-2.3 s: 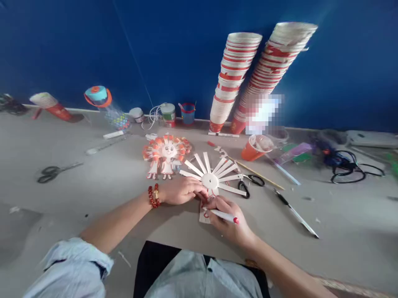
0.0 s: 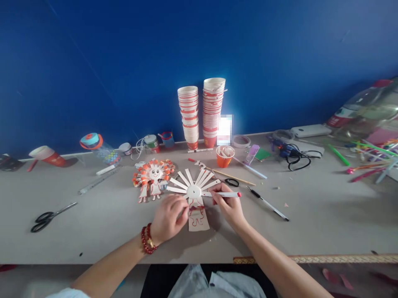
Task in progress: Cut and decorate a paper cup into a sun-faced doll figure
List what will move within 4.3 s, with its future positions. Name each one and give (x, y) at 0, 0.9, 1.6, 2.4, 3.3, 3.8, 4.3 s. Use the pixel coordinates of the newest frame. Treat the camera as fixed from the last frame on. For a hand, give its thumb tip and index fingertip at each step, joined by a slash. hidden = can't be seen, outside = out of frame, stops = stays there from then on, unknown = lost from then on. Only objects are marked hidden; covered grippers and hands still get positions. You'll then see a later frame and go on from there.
white marker with red end: (224, 195) (226, 195) (220, 197) (223, 196) (234, 197) (261, 190) (226, 173)
small paper doll body template: hidden (181, 193) (176, 176) (183, 157) (183, 163) stops
left hand: (186, 209)/(189, 211) (172, 211)/(180, 201) (177, 209)/(180, 189) (184, 170)/(180, 156) (176, 198)/(181, 199) (179, 198)/(184, 198) (199, 156)/(199, 152)
right hand: (214, 192)/(214, 197) (215, 186)/(210, 182) (210, 190)/(207, 184) (213, 187)/(209, 183) (228, 193)/(220, 183) (247, 182)/(240, 178) (215, 171)/(215, 171)

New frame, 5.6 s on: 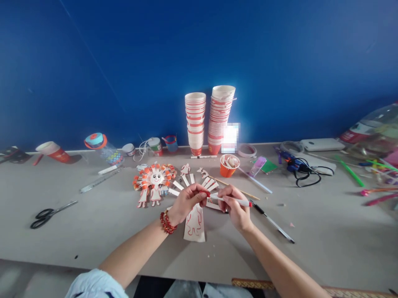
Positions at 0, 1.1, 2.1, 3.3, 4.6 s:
white paper cup cutout with sun rays: (195, 212) (195, 212) (194, 201) (194, 195) (188, 202)
white marker with red end: (233, 200) (198, 162) stops
red marker cap: (207, 194) (186, 162) stops
left hand: (207, 194)/(208, 194) (185, 175)/(186, 171) (180, 205)/(183, 206) (158, 194)/(190, 195) (191, 197)/(197, 201)
right hand: (223, 196)/(220, 199) (211, 203)/(212, 204) (213, 198)/(216, 202) (218, 192)/(222, 195) (208, 203)/(206, 201)

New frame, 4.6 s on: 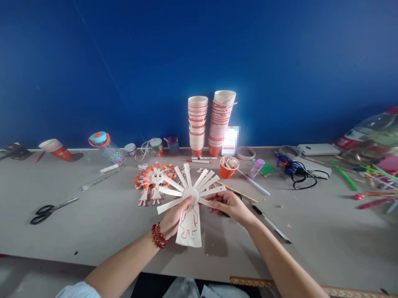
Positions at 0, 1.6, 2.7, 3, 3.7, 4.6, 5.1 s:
white paper cup cutout with sun rays: (191, 196) (187, 189) (184, 189) (184, 189) (184, 189) (188, 193) (195, 201)
left hand: (192, 196)/(198, 200) (188, 194)/(188, 190) (185, 192)/(185, 188) (185, 193)/(185, 189) (184, 193)/(184, 189) (188, 197)/(190, 196) (196, 205)/(198, 207)
right hand: (208, 201)/(206, 200) (214, 191)/(218, 197) (216, 189)/(222, 196) (218, 189)/(223, 194) (220, 189)/(222, 196) (227, 182)/(227, 188) (228, 182)/(224, 186)

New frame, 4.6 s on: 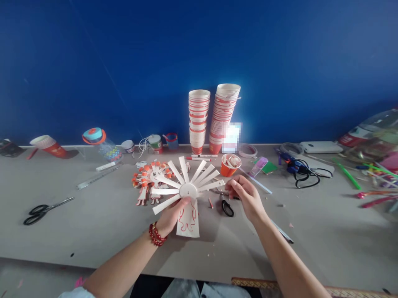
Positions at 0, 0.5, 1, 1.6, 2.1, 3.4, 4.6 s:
white paper cup cutout with sun rays: (188, 193) (196, 202) (199, 205) (198, 201) (187, 188) (184, 185) (178, 181)
black-handled scissors: (226, 204) (226, 204) (226, 204) (226, 204) hidden (231, 200) (203, 221)
left hand: (189, 197)/(190, 195) (197, 206)/(199, 207) (198, 210)/(197, 214) (197, 205)/(199, 203) (185, 191)/(189, 192) (181, 189)/(186, 194) (178, 190)/(181, 192)
right hand: (229, 182)/(229, 188) (231, 182)/(226, 185) (223, 187)/(221, 185) (225, 184)/(221, 184) (212, 197)/(214, 201) (240, 204)/(239, 203) (203, 228)/(210, 227)

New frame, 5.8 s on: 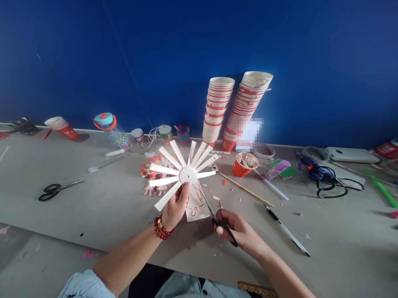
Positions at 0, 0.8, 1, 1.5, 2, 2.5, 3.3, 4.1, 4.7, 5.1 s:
white paper cup cutout with sun rays: (188, 176) (188, 177) (189, 177) (189, 177) (190, 178) (190, 178) (190, 180) (193, 181) (195, 182) (197, 183)
black-handled scissors: (218, 221) (219, 223) (218, 223) (219, 224) (220, 225) (220, 225) (221, 227) (221, 226) (223, 226) (224, 227)
right hand: (216, 229)/(221, 229) (214, 230)/(224, 230) (214, 233)/(224, 231) (214, 233)/(223, 232) (215, 231)/(225, 231) (213, 231)/(224, 232) (214, 230)/(223, 232) (213, 229)/(225, 231) (215, 232)/(229, 232) (216, 234)/(232, 232)

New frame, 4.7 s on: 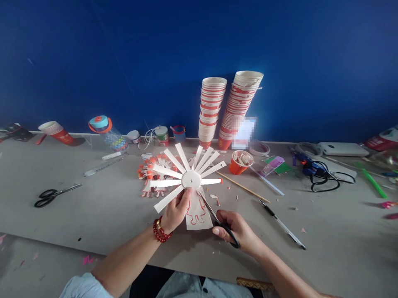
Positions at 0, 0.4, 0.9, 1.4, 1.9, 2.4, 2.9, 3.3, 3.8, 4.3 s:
left hand: (190, 191)/(192, 199) (191, 191)/(187, 204) (192, 191)/(182, 204) (192, 191)/(185, 204) (191, 192)/(188, 206) (193, 194)/(186, 209) unknown
right hand: (213, 229)/(226, 229) (213, 231)/(229, 229) (214, 234)/(231, 229) (214, 235)/(229, 230) (214, 236)/(230, 231) (218, 239)/(231, 232) (216, 236)/(229, 231) (215, 237)/(226, 232) (217, 239)/(226, 231) (215, 240)/(229, 232)

